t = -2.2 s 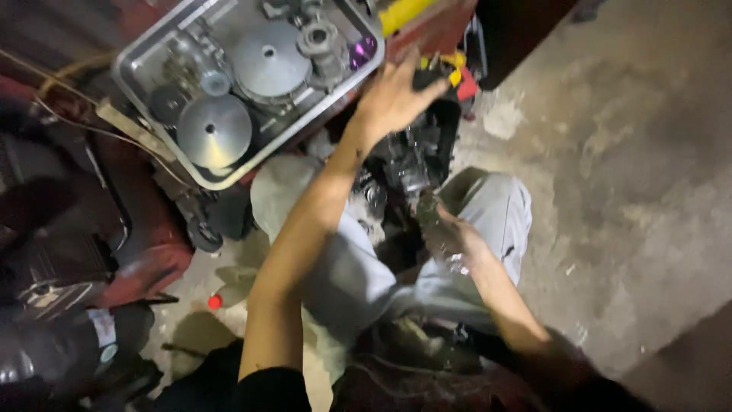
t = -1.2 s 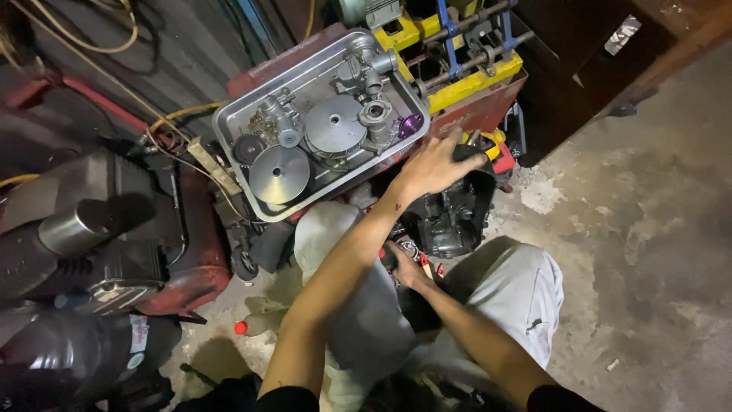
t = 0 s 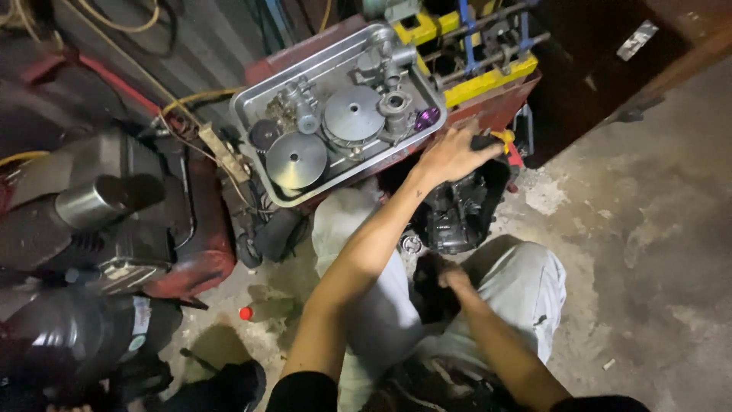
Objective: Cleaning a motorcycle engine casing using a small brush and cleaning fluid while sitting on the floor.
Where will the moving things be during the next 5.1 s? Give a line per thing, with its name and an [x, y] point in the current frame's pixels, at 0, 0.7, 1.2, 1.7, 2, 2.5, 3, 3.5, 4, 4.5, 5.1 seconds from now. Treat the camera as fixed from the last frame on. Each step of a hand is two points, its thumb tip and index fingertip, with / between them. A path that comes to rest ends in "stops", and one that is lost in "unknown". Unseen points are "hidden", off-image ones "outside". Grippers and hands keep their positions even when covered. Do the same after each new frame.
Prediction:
small wooden brush with red tip: hidden [483, 197] [472, 215] [480, 214] [466, 224] [462, 230] stops
left hand: [502, 148]/[479, 130] [500, 156]/[478, 137] [494, 159]/[470, 140] [493, 168]/[473, 154] [495, 160]/[474, 148] stops
right hand: [444, 269]/[442, 268] [459, 198]/[476, 192] [450, 208]/[466, 205] [448, 205]/[459, 205] [447, 225]/[454, 227] [440, 224]/[445, 229] [442, 226]/[444, 228] [443, 231]/[443, 232] [446, 231]/[447, 232] [444, 233]/[443, 235] [442, 224]/[444, 225]

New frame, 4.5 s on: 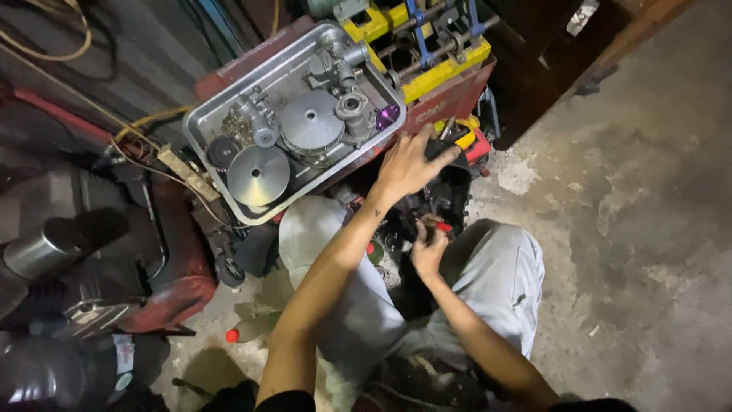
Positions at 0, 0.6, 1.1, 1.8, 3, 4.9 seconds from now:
right hand: [420, 225]/[420, 227] [417, 216]/[418, 217] [415, 213]/[414, 214] [416, 223]/[415, 224] [414, 211]/[414, 211] [417, 210]/[417, 210]

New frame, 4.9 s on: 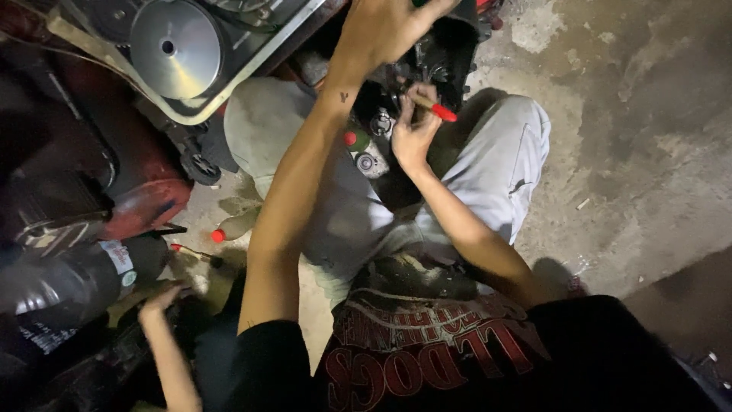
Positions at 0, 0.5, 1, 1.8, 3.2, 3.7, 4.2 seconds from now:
small wooden brush with red tip: [426, 103] [422, 111] [433, 102] [433, 102] [433, 109] [428, 116] [432, 118]
black motorcycle engine casing: hidden hidden [435, 66] [432, 63] [436, 67] [427, 79] [427, 83]

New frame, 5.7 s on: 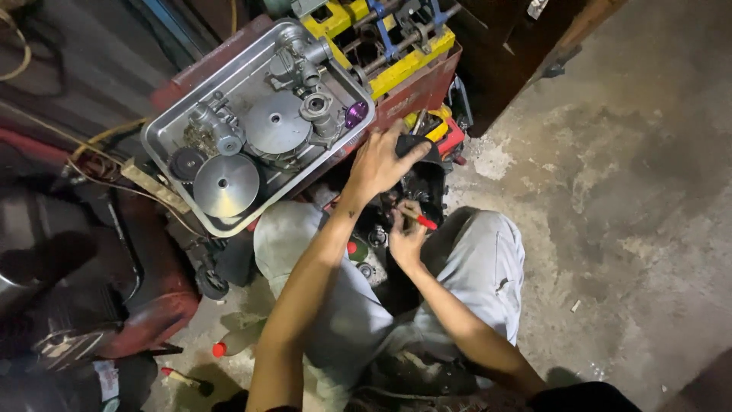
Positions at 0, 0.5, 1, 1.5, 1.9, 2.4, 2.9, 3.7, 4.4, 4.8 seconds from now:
small wooden brush with red tip: [415, 216] [414, 221] [412, 221] [409, 224] [411, 223] [411, 230] [404, 232] [409, 222] [409, 229] [408, 228]
right hand: [395, 211]/[395, 212] [394, 214]/[394, 216] [394, 213]/[391, 214] [392, 219]/[392, 218] [395, 215]/[393, 216] [392, 220]/[391, 220] [392, 221]/[390, 221] [392, 216]/[392, 217] [392, 227]/[394, 227] [392, 224]/[394, 223]

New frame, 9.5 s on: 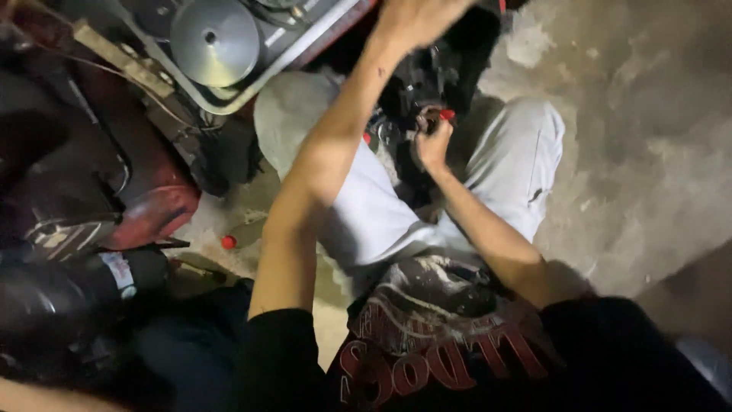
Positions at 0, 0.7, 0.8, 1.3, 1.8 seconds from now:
small wooden brush with red tip: [438, 114] [491, 54] [481, 57] [471, 69] [469, 84]
black motorcycle engine casing: [435, 66] [442, 76] [433, 75] [451, 54] [463, 46]
left hand: [481, 26]/outside [475, 43]/[474, 14] [474, 41]/[474, 13] [474, 20]/outside [489, 17]/outside
right hand: [424, 123]/[424, 117] [449, 48]/[464, 38] [446, 51]/[460, 43] [439, 72]/[452, 64] [437, 84]/[449, 78]

